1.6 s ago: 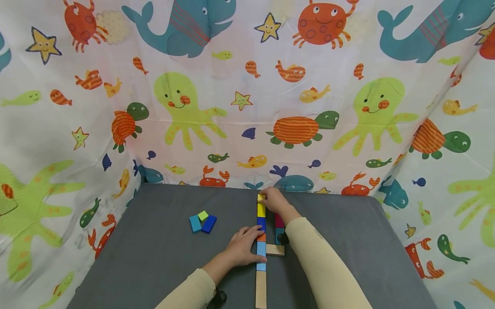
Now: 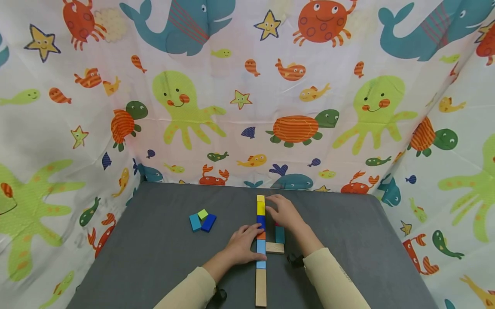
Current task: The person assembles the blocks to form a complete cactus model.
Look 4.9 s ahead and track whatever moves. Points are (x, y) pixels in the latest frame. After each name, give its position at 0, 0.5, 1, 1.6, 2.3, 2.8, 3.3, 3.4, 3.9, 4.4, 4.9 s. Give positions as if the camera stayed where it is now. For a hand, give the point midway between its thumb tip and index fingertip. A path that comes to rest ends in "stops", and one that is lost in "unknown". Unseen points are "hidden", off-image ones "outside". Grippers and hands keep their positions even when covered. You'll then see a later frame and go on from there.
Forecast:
dark blue rectangular block: (209, 222) (209, 222) (209, 222) (209, 222) (211, 220) (213, 219) (215, 220) (217, 221) (234, 225) (244, 225) (251, 228)
left hand: (268, 241) (268, 242) (268, 241) (267, 233) (233, 220) (217, 219) (217, 219) (219, 221) (236, 224) (247, 223) (253, 225)
right hand: (267, 203) (276, 218) (278, 231) stops

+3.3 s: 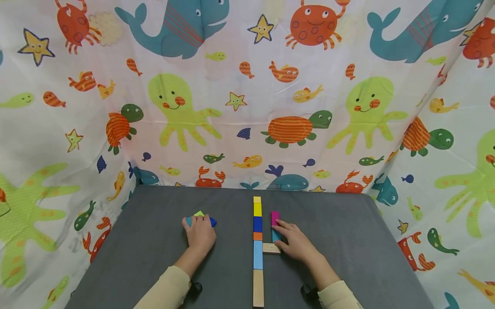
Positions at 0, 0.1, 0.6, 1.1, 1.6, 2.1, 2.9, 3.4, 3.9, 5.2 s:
dark blue rectangular block: (212, 221) (214, 222) (231, 227) (241, 227) (248, 229) (249, 228) (245, 228) stops
left hand: (214, 221) (216, 222) (233, 225) (243, 224) (250, 226) (251, 225) (239, 223) (220, 221) (203, 219) (194, 222)

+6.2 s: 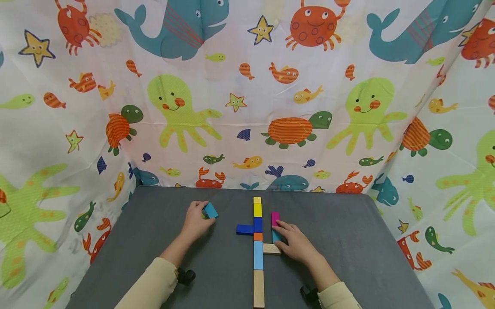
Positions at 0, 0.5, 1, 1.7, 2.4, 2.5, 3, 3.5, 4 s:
teal rectangular block: (210, 210) (222, 211) (231, 214) (239, 215) stops
left hand: (214, 209) (226, 210) (235, 211) (241, 212) (243, 213) (243, 213) (241, 212) (241, 210) (225, 210)

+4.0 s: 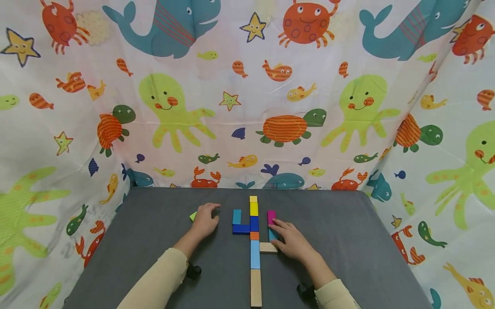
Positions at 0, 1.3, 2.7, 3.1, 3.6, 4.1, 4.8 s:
small lime green cube: (193, 216) (202, 220) (226, 205) (232, 202) (236, 203) stops
left hand: (221, 210) (203, 220) (229, 204) (235, 200) (238, 201) stops

